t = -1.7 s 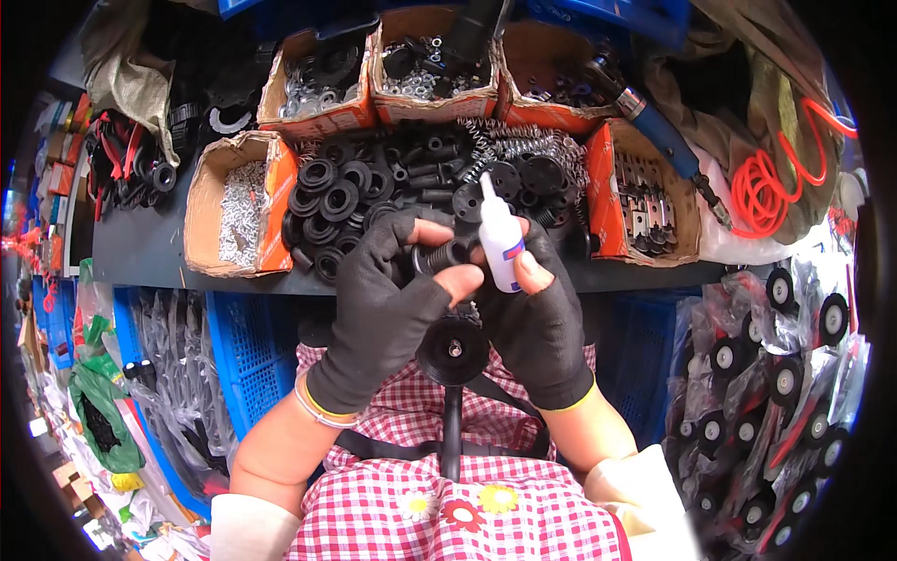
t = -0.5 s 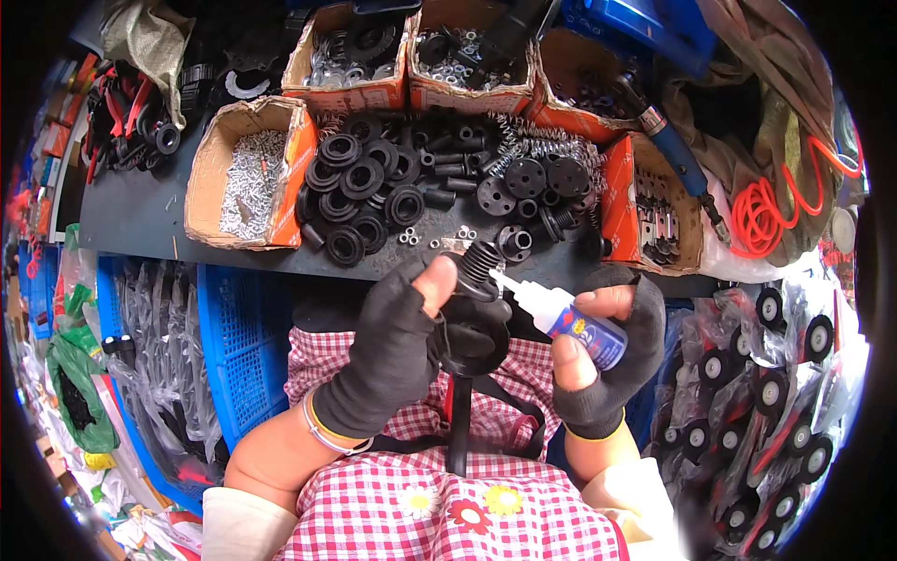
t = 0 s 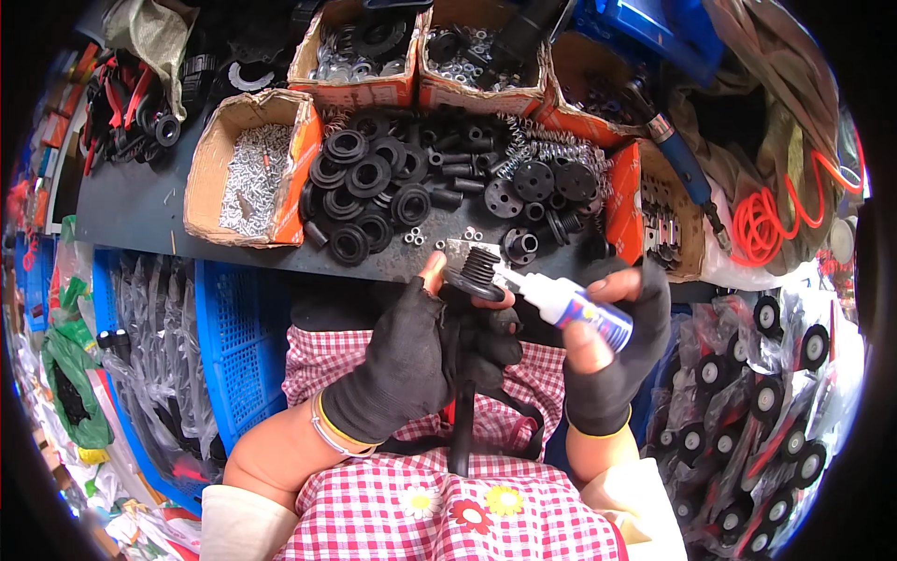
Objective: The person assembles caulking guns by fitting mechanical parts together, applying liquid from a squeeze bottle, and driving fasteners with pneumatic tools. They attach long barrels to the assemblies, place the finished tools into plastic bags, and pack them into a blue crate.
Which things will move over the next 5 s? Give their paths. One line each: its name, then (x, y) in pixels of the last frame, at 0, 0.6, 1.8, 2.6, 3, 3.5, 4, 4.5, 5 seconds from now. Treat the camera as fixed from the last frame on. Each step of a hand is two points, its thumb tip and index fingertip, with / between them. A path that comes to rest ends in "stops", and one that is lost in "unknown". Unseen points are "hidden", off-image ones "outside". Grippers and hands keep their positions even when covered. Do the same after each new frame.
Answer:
white glue squeeze bottle: (577, 311) (457, 212) stops
black threaded disc plug: (476, 272) (445, 332) (476, 349) (473, 335) (473, 340) (476, 337) (472, 339) (486, 344) (484, 346)
blue pneumatic ratchet: (677, 157) (677, 157) (574, 392) (564, 382) (564, 370) (570, 370) (520, 422) (674, 166) (680, 171)
caulking gun frame with red trigger and rod: (465, 379) (465, 379) (469, 390) (471, 372) (472, 371) (474, 368) (480, 356) (481, 365) (478, 368)
left hand: (420, 253)/(504, 291) (450, 367)/(425, 307) (501, 381)/(494, 319) (508, 372)/(466, 282) (516, 382)/(468, 285) (514, 382)/(465, 287) (513, 377)/(475, 326) (491, 369)/(503, 285) (502, 368)/(476, 308)
right hand: (570, 327)/(602, 290) (458, 228)/(465, 179) (555, 431)/(565, 383) (555, 393)/(562, 365) (554, 390)/(559, 359) (561, 388)/(563, 361) (490, 447)/(497, 417) (658, 181)/(681, 154) (469, 309)/(473, 295)

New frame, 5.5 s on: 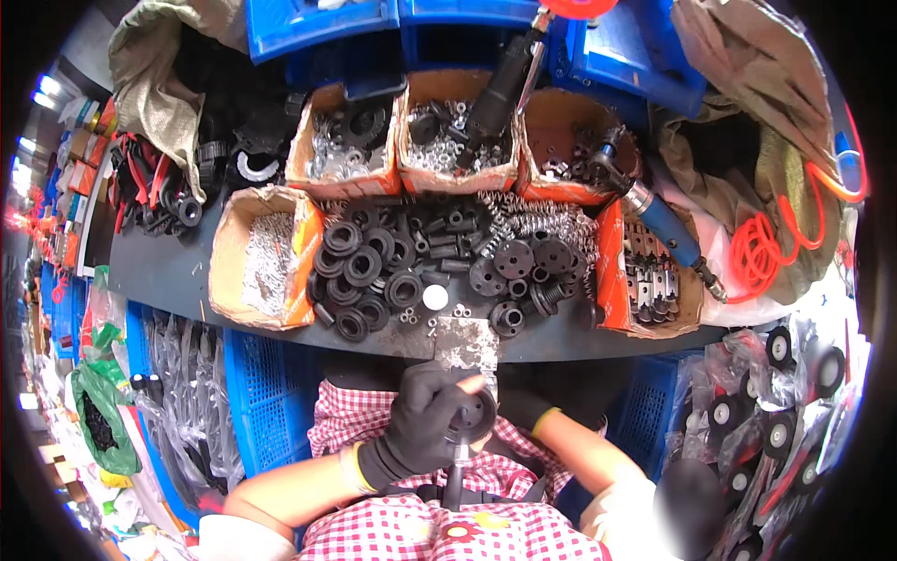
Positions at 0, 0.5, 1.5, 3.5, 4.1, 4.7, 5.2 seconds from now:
caulking gun frame with red trigger and rod: (465, 432) (457, 440) (450, 437) (470, 421) (470, 421) (463, 453) (456, 481)
white plastic plunger disc: hidden hidden hidden (399, 402) (465, 461) (459, 455) (454, 449)
left hand: (482, 432)/(479, 382) (452, 446)/(509, 392) (351, 130)/(341, 135) (409, 399)/(398, 374) (437, 480)/(446, 484) (493, 476)/(541, 431) (488, 486)/(496, 417)
right hand: (492, 409)/(499, 393) (441, 147)/(443, 145) (485, 470)/(471, 451) (475, 496)/(483, 463) (442, 156)/(436, 148) (436, 159)/(431, 152) (485, 480)/(481, 467)

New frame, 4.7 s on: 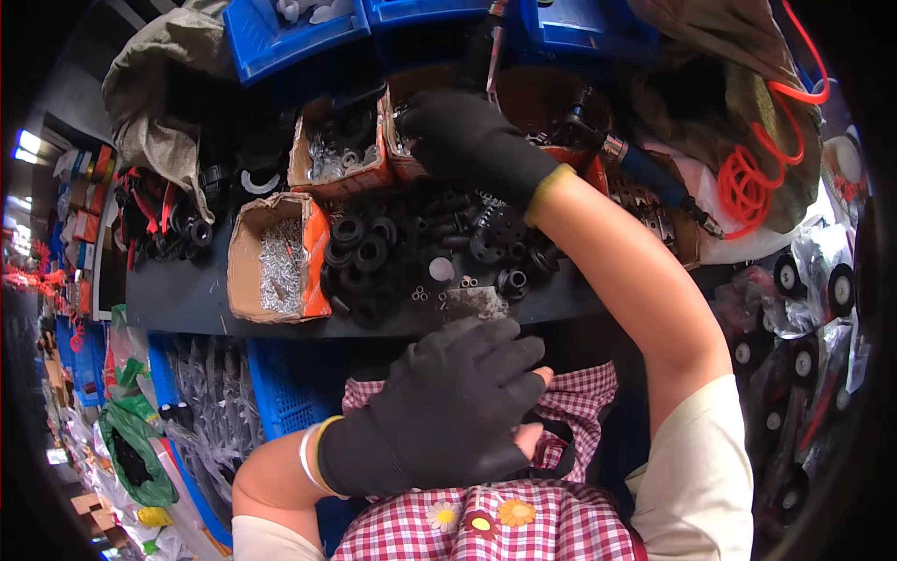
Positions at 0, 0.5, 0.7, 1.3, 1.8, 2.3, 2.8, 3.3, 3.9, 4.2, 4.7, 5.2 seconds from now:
caulking gun frame with red trigger and rod: (483, 408) (480, 436) (478, 439) (474, 375) (474, 375) (488, 409) (159, 534) (96, 347) (209, 284) (319, 136) (259, 338) (466, 360)
white plastic plunger disc: (479, 409) (473, 403) (475, 410) (473, 395) (465, 371) (461, 358) hidden (57, 270) hidden hidden hidden hidden
black plastic housing half: hidden hidden hidden hidden hidden hidden hidden hidden hidden (230, 136) (328, 352) hidden
left hand: (516, 428)/(555, 373) (513, 440)/(509, 366) (524, 429)/(498, 354) (439, 349)/(444, 342) (500, 320)/(498, 309) (512, 404)/(507, 378) (193, 435)/(179, 401) (237, 324)/(245, 336) (244, 167)/(232, 178) (240, 148)/(227, 175) (307, 317)/(329, 283) (448, 394)/(435, 314)
right hand: (421, 144)/(416, 139) (508, 432)/(500, 415) (497, 443)/(490, 414) (503, 507)/(488, 476) (493, 455)/(476, 426) (535, 384)/(552, 341) (531, 487)/(536, 478) (514, 472)/(509, 480) (481, 418)/(421, 260) (648, 303)/(539, 110) (338, 312)/(345, 239) (459, 348)/(463, 278)

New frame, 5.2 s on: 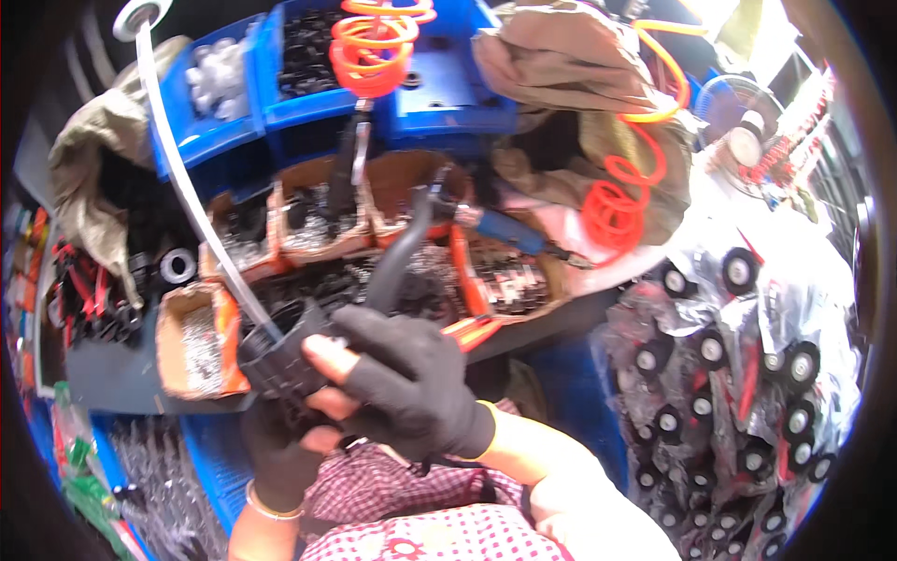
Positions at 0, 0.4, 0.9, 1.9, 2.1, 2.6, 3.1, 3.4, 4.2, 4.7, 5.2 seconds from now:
caulking gun frame with red trigger and rod: (306, 393) (345, 429) (350, 421) (345, 417) (342, 417) (342, 420) (346, 427) (344, 423) (333, 425) stops
white plastic plunger disc: (140, 14) (147, 173) (208, 238) (208, 235) (204, 232) (213, 231) (195, 248) (193, 244) (202, 236) hidden hidden
black pneumatic screwdriver: (346, 168) (346, 168) (346, 168) (346, 168) (346, 168) (346, 168) (346, 168) (346, 168) (337, 178) (337, 453) (303, 489)
left hand: (330, 433)/(320, 377) (343, 470)/(341, 426) (349, 434)/(355, 430) (340, 441)/(341, 420) (340, 440)/(337, 420) (338, 445)/(335, 426) (343, 442)/(320, 413) (358, 419)/(320, 385) (231, 367)/(228, 353) (196, 347)/(194, 347) (306, 458)/(321, 462)
right hand: (332, 398)/(313, 345) (538, 149)/(546, 150) (554, 138)/(565, 132) (539, 145)/(550, 132) (532, 137)/(542, 126) (555, 120)/(549, 120) (377, 439)/(367, 428) (358, 244)/(375, 202) (346, 182)/(329, 149) (359, 504)/(390, 321) (374, 553)/(293, 435)

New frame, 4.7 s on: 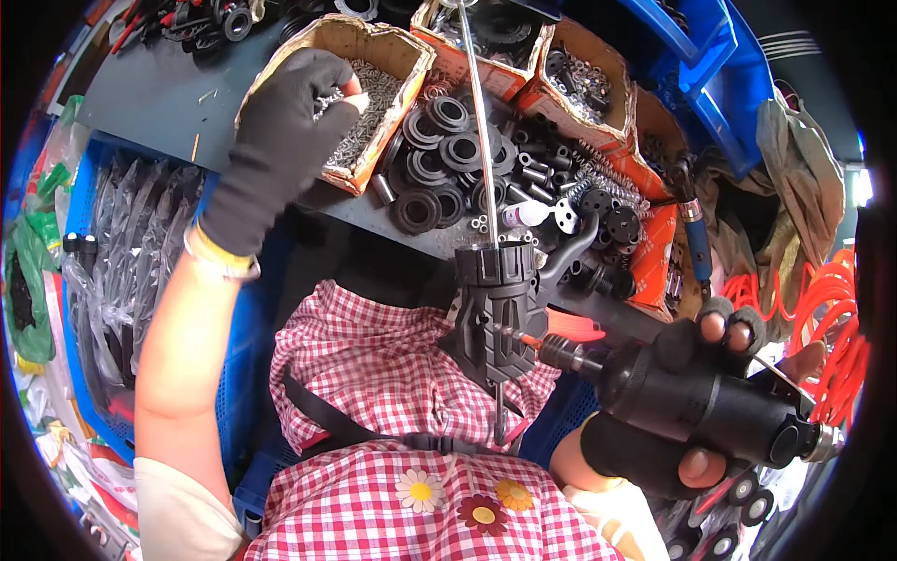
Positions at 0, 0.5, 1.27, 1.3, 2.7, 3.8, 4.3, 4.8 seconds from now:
black pneumatic screwdriver: (694, 400) (653, 447) (650, 408) (644, 407) (690, 395) (698, 311) (680, 300) (684, 421)
small silver screw: hidden (467, 353) (479, 332) (475, 330) hidden hidden hidden hidden
left hand: (348, 93)/(341, 92) (452, 344)/(459, 357) (510, 338)/(491, 278) (515, 341)/(501, 286) (473, 279)/(492, 275) (351, 133)/(328, 137) (335, 108)/(329, 99) (487, 339)/(481, 327)
right hand: (693, 469)/(796, 307) (711, 524)/(779, 379) (692, 471)/(783, 315) (680, 467)/(778, 311) (738, 489)/(789, 373) (733, 347)/(768, 247) (700, 321)/(742, 231) (725, 489)/(782, 372)

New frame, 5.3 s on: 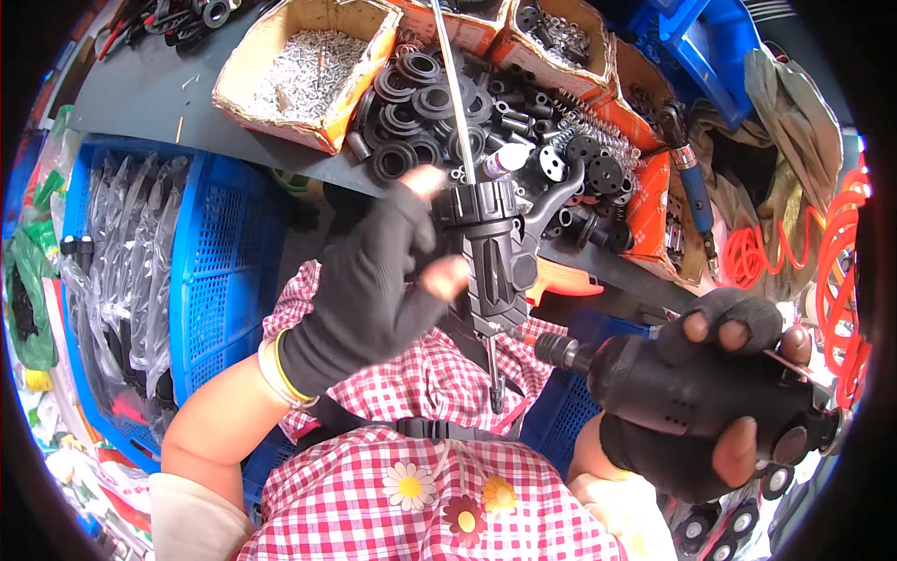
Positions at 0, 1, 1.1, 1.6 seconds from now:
caulking gun frame with red trigger and rod: (491, 259) (486, 262) (484, 261) (460, 314)
black plastic housing half: (492, 278) (486, 279) (484, 277) (460, 336)
black pneumatic screwdriver: (694, 393) (648, 403) (647, 398) (657, 19)
left hand: (481, 297)/(467, 215) (494, 278)/(483, 250) (491, 273)/(476, 242) (473, 389)/(471, 322)
right hand: (734, 464)/(802, 320) (641, 472)/(734, 347) (639, 460)/(725, 339) outside

